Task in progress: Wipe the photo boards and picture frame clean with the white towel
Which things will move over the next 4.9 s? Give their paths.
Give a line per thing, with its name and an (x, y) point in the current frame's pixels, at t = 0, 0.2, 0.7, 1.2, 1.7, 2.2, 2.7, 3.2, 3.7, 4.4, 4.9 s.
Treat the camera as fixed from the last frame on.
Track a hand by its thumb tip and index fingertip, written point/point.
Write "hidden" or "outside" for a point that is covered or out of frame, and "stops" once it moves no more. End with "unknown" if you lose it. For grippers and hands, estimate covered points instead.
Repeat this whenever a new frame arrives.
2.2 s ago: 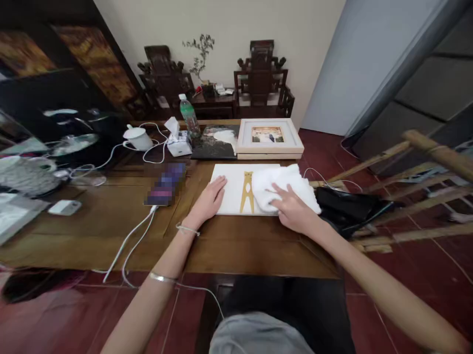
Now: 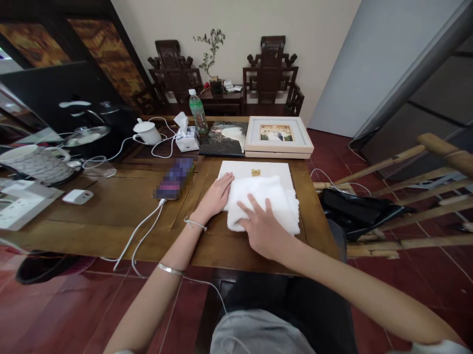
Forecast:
white towel: (262, 203) (263, 203) (255, 178) (271, 184) (237, 160) (294, 186) (287, 179) (288, 170) (293, 197) (263, 202) (264, 170)
right hand: (250, 227)/(238, 224) (254, 228)/(239, 225) (242, 201)/(234, 197) (268, 202)/(256, 202) (227, 168)/(224, 171) (297, 206)/(281, 202) (294, 194)/(280, 196) (288, 185)/(273, 183) (302, 210)/(285, 212) (258, 230)/(240, 226) (260, 185)/(245, 181)

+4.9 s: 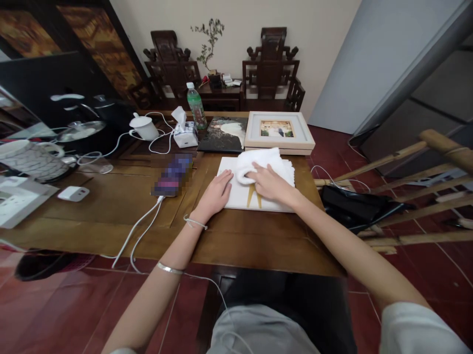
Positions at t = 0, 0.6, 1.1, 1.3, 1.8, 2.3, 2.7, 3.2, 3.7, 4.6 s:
white towel: (265, 166) (265, 205) (264, 168) (246, 182) (271, 174) (236, 158) (287, 162) (293, 195) (285, 161) (275, 166)
left hand: (232, 185)/(236, 175) (229, 184)/(236, 176) (229, 180)/(235, 172) (215, 169)/(224, 163) (234, 184)/(237, 176) stops
right hand: (261, 182)/(245, 178) (254, 234)/(243, 231) (249, 184)/(241, 176) (234, 209)/(225, 205) (267, 189)/(255, 189) (225, 164)/(221, 169) (289, 174)/(272, 171) (300, 217)/(277, 215) (287, 172)/(269, 169) (272, 173)/(254, 169)

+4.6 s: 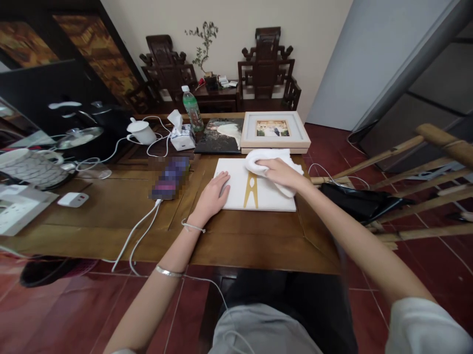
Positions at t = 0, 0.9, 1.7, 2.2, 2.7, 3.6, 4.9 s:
white towel: (271, 165) (258, 173) (263, 199) (252, 166) (258, 190) (271, 157) (284, 181)
left hand: (229, 187)/(232, 177) (229, 187)/(233, 177) (229, 187)/(233, 177) (217, 174)/(223, 165) (230, 183)/(233, 174) (231, 187)/(235, 178) (196, 165)/(202, 146)
right hand: (269, 173)/(251, 170) (260, 187)/(245, 189) (260, 221)/(246, 218) (240, 185)/(229, 181) (268, 206)/(257, 215) (265, 165)/(256, 167) (281, 216)/(276, 216)

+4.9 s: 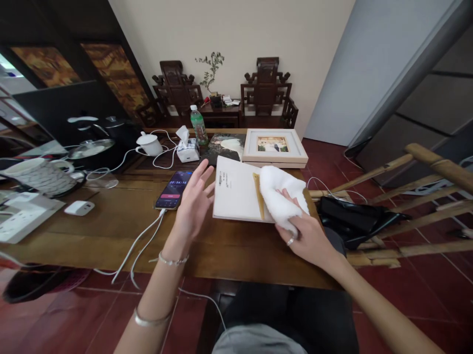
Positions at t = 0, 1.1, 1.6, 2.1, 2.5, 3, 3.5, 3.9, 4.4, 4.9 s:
white towel: (283, 195) hidden (302, 200) (293, 209) stops
white photo board with couple portrait: (249, 191) (261, 217) (228, 205) (217, 186) (203, 157) (214, 142) (222, 136) (222, 133) (218, 135) (208, 144)
black photo board with bride in white gown: (225, 147) (225, 147) (225, 147) (225, 147) (219, 157) (215, 163) (219, 159) (210, 160) (204, 202) (217, 224)
left hand: (202, 179)/(208, 161) (237, 246)/(235, 224) (202, 235)/(203, 215) (203, 211)/(205, 199) (196, 180)/(196, 169) (219, 162)/(219, 161) (214, 155)/(216, 156) (205, 164)/(206, 159) (184, 235)/(183, 219) (199, 264)/(189, 245)

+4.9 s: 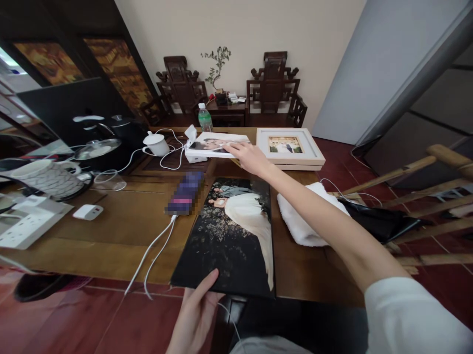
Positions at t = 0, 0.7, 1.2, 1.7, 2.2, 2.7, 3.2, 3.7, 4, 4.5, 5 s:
white towel: (310, 214) (310, 214) (310, 214) (310, 214) (310, 214) (320, 213) (345, 208) (422, 206) (370, 192) (312, 199) (310, 198)
white photo board with couple portrait: (220, 146) (231, 151) (233, 152) stops
black photo board with bride in white gown: (232, 231) (234, 224) (234, 222) (234, 223) (237, 225) (239, 229) (242, 237) (270, 223) (275, 212) (276, 203) (274, 200)
left hand: (213, 272)/(202, 251) (220, 267)/(205, 247) (222, 265)/(205, 246) (217, 267)/(203, 248) (215, 265)/(206, 250) (215, 261)/(205, 242) (204, 260)/(201, 244) (214, 215)/(222, 211) (226, 195)/(234, 196) (245, 190)/(242, 189) (246, 191)/(235, 189)
right hand: (245, 153)/(225, 145) (240, 163)/(231, 153) (241, 169)/(232, 156) (238, 164)/(230, 155) (317, 248)/(308, 239) (303, 232)/(303, 233) (345, 219)/(357, 233) (398, 209)/(419, 201) (354, 208)/(365, 209) (322, 217)/(305, 220) (314, 217)/(295, 214)

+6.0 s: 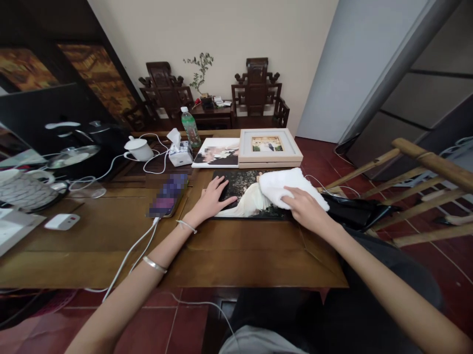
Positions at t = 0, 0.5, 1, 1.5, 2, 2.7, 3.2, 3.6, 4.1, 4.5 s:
white towel: (290, 189) (286, 179) (287, 181) (291, 201) (290, 194) (283, 174) (288, 199) (283, 181) (286, 191) (282, 180)
left hand: (235, 198)/(230, 181) (232, 198)/(227, 185) (226, 202)/(226, 190) (227, 202)/(226, 188) (221, 203)/(224, 189) stops
right hand: (297, 205)/(279, 202) (292, 193)/(276, 190) (292, 195)/(277, 191) (301, 223)/(283, 224) (302, 216)/(284, 216) (287, 187)/(273, 184) (300, 221)/(282, 221) (289, 199)/(273, 196) (294, 209)/(277, 206) (289, 195)/(274, 192)

